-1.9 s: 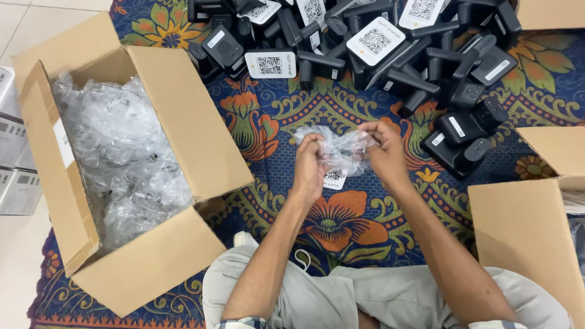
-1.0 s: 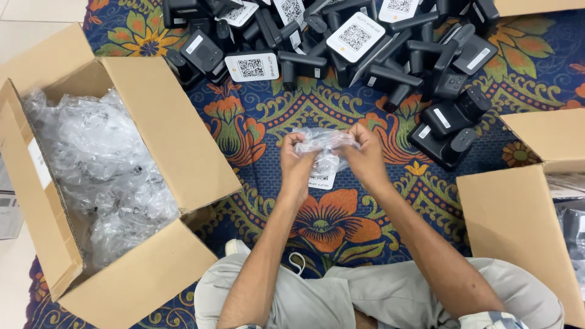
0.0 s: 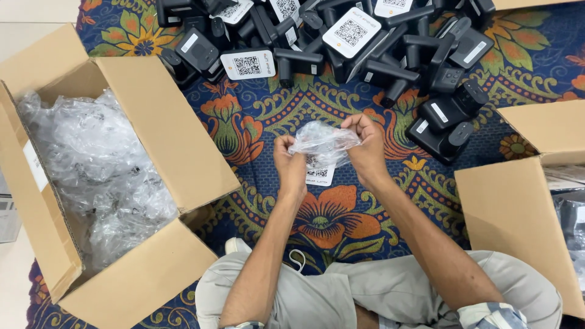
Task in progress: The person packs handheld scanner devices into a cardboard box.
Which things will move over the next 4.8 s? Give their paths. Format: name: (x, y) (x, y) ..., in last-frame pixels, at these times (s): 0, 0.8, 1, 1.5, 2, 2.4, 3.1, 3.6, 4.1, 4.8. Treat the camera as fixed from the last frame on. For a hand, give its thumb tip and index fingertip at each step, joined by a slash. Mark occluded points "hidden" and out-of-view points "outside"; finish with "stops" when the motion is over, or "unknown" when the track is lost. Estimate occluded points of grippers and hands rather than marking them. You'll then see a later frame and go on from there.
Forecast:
black scanner device with white QR face: (318, 172) (318, 172) (318, 172) (318, 172) (318, 172) (318, 172) (316, 166) (365, 116) (335, 154) (327, 163)
clear plastic bag: (324, 143) (325, 145) (316, 146) (342, 148) (324, 145) (315, 150) (279, 142) (324, 166) (311, 178) hidden
left hand: (306, 146)/(296, 141) (301, 147)/(300, 142) (292, 139)/(286, 136) (332, 162)/(333, 147) (298, 134)/(297, 135) (295, 143)/(291, 149) (264, 144)/(253, 147) (310, 154)/(308, 159) (311, 170)/(313, 161) (300, 161)/(303, 156)
right hand: (337, 138)/(343, 126) (350, 147)/(337, 125) (333, 145)/(329, 134) (359, 126)/(359, 118) (333, 144)/(340, 134) (334, 148)/(334, 139) (324, 164)/(330, 154) (391, 101)/(383, 95) (348, 132)/(337, 138) (326, 169)/(329, 154)

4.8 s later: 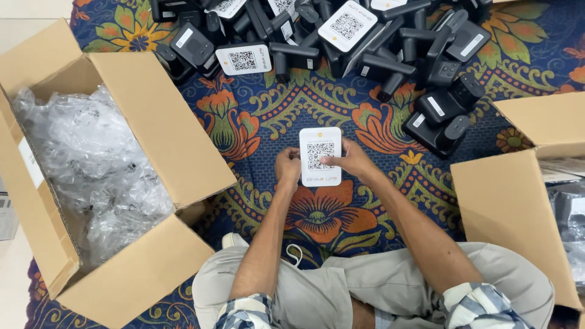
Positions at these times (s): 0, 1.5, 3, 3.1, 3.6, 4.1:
black scanner device with white QR face: (321, 156) (330, 139) (331, 146) (330, 144) stops
clear plastic bag: hidden (309, 153) (332, 142) (330, 141) (328, 132) (325, 136)
left hand: (297, 156)/(299, 151) (316, 160)/(312, 162) (306, 139)/(300, 139) (303, 133)/(294, 136) (295, 125)/(287, 128) (302, 130)/(301, 124)
right hand: (321, 163)/(325, 148) (329, 147)/(336, 138) (360, 124)/(364, 117) (359, 120)/(365, 115) (362, 105)/(367, 100) (352, 118)/(352, 113)

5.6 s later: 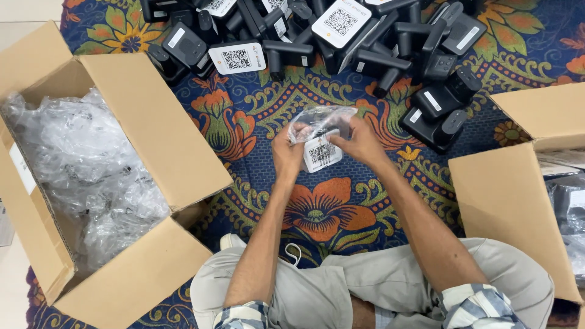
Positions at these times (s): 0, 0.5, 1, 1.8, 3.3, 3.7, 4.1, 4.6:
black scanner device with white QR face: (322, 151) (315, 167) (316, 170) (331, 172) (321, 152) (347, 148) (423, 159) outside
clear plastic bag: (322, 133) (314, 154) (319, 157) (333, 165) (321, 152) (347, 146) (423, 158) outside
left hand: (308, 131)/(307, 127) (299, 129)/(297, 129) (313, 147)/(308, 151) (327, 168)/(330, 129) (315, 125)/(309, 122) (346, 147)/(339, 127) (396, 164)/(394, 141) (579, 174)/(574, 152)
right hand: (327, 139)/(328, 126) (313, 162)/(315, 153) (316, 168)/(317, 153) (331, 140)/(331, 137) (324, 145)/(322, 133) (354, 146)/(348, 123) (421, 167)/(428, 143) outside

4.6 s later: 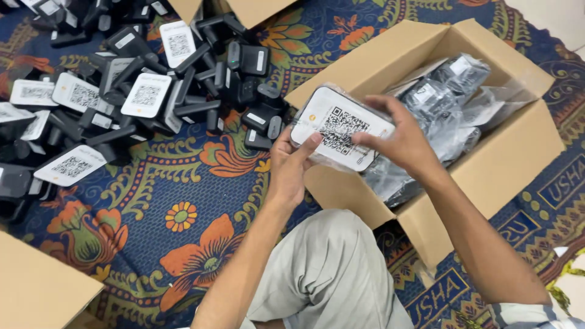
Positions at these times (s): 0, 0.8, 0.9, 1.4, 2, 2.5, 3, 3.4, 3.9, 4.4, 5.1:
black scanner device with white QR face: (342, 129) (432, 165) (420, 170) (383, 162) (380, 167) (393, 177) stops
clear plastic bag: (342, 131) (430, 164) (420, 168) (383, 162) (380, 167) (393, 177) stops
black scanner device with white QR face: (263, 138) (263, 138) (263, 138) (263, 138) (263, 138) (263, 138) (263, 138) (263, 138) (263, 138) (263, 138) (248, 159)
left hand: (318, 136)/(315, 122) (379, 188)/(392, 159) (373, 191)/(381, 164) (360, 170)/(363, 140) (354, 163)/(362, 144) (349, 157)/(360, 148) (301, 176)/(306, 168) (225, 193)/(219, 177) (174, 220)/(154, 199) (185, 212)/(172, 195) (190, 215)/(178, 199)
right hand: (355, 141)/(368, 100) (436, 172)/(449, 138) (419, 177)/(436, 142) (372, 166)/(393, 135) (369, 186)/(394, 151) (385, 172)/(399, 142) (317, 172)/(319, 153) (234, 213)/(221, 184) (176, 221)/(165, 194) (226, 164)/(222, 140) (262, 165)/(262, 138)

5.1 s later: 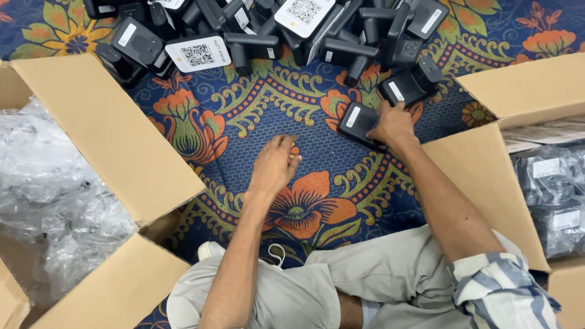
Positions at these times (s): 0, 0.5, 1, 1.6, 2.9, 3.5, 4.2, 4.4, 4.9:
black scanner device with white QR face: (366, 125) (309, 148) (302, 162) (293, 161) (301, 158) stops
clear plastic bag: hidden hidden hidden hidden hidden hidden (264, 132) (270, 130) (288, 119)
left hand: (299, 159)/(293, 138) (286, 164)/(273, 118) (294, 157)/(284, 143) (278, 153)/(278, 141) (124, 216)/(126, 211) (33, 199)/(27, 203) (249, 121)/(245, 135) (278, 128)/(283, 138) (280, 136)/(279, 125)
right hand: (371, 137)/(386, 108) (319, 152)/(312, 131) (309, 144)/(307, 133) (291, 152)/(284, 138) (284, 162)/(276, 141) (284, 162)/(274, 140) (293, 131)/(283, 134) (298, 132)/(292, 129) (320, 128)/(317, 123)

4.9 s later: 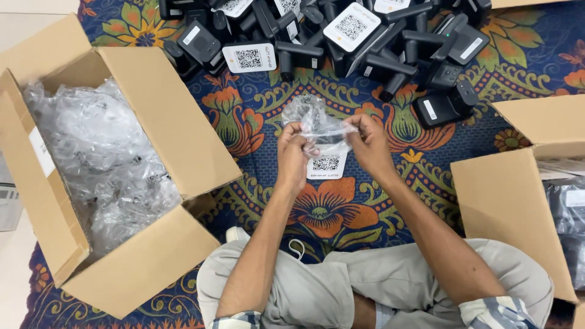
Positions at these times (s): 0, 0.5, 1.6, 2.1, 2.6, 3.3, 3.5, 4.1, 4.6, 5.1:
clear plastic bag: (316, 122) (319, 120) (324, 130) (315, 137) (325, 134) (319, 138) (316, 137) (318, 141) (317, 136) (332, 136)
left hand: (306, 137)/(307, 127) (297, 136)/(287, 131) (304, 140)/(304, 138) (296, 138)/(293, 129) (299, 144)/(295, 138) (299, 140)/(296, 139) (292, 143)/(289, 138) (293, 140)/(290, 140) (302, 129)/(289, 126) (315, 143)/(306, 125)
right hand: (346, 133)/(344, 129) (344, 123)/(344, 115) (346, 138)/(351, 136) (338, 137)/(337, 124) (341, 127)/(348, 126) (343, 137)/(337, 124) (345, 140)/(332, 122) (343, 143)/(343, 129) (341, 133)/(348, 132) (350, 121)/(356, 115)

